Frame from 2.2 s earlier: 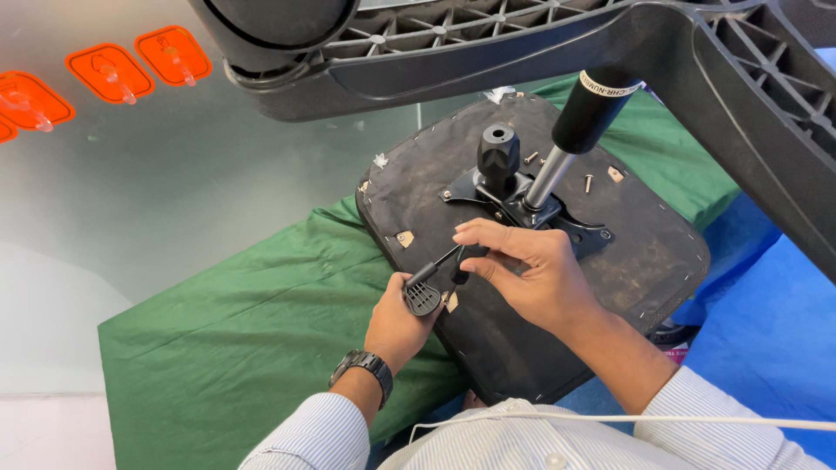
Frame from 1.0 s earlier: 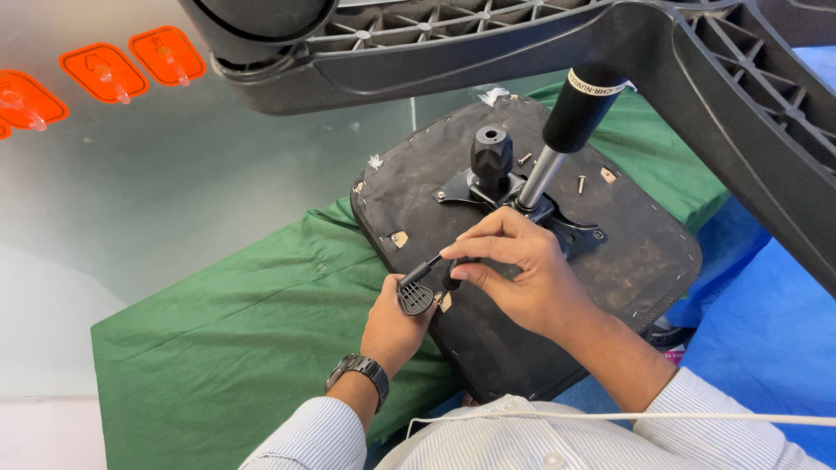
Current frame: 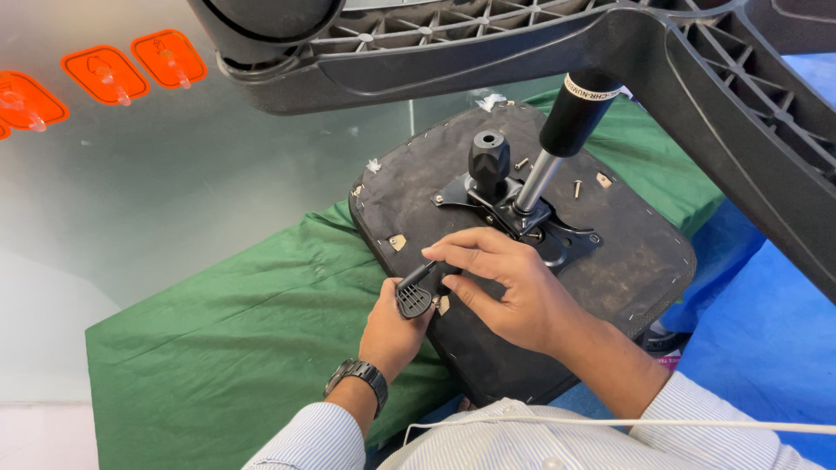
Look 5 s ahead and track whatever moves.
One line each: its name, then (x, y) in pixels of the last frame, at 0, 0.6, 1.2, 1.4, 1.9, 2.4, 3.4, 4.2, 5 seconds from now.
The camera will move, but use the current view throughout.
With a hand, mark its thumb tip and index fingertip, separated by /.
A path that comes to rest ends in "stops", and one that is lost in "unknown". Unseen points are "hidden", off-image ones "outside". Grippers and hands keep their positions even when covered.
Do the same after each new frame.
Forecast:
left hand: (434, 303)/(410, 286) (433, 303)/(411, 286) (433, 305)/(411, 290) (438, 299)/(420, 296) (435, 303)/(440, 293) (434, 305)/(431, 301) (433, 306)/(424, 309) stops
right hand: (451, 284)/(426, 252) (448, 285)/(420, 258) (461, 277)/(447, 250) (461, 278)/(441, 248) (458, 278)/(444, 245) (464, 273)/(444, 236) (462, 279)/(447, 252) (459, 284)/(447, 261) (456, 290)/(435, 267)

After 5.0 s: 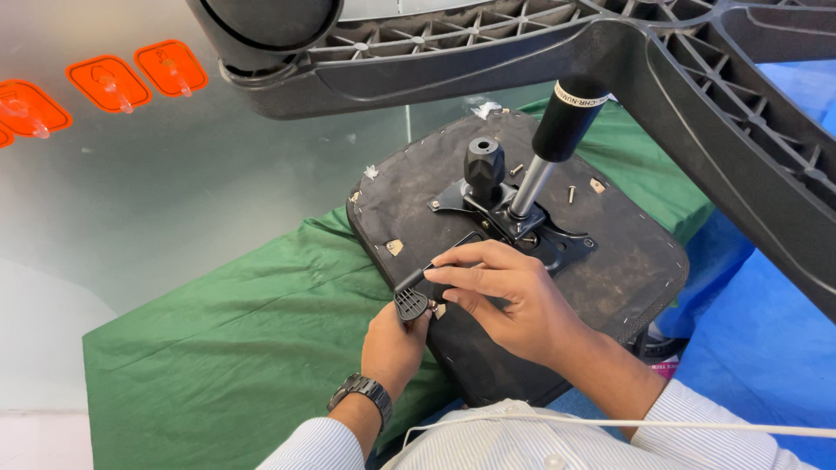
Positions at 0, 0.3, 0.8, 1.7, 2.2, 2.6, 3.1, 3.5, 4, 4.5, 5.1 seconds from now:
right hand: (451, 295)/(430, 272) (453, 292)/(431, 266) (453, 293)/(434, 267) (457, 287)/(440, 253) (449, 299)/(438, 265) (456, 290)/(439, 258) (449, 297)/(435, 270) stops

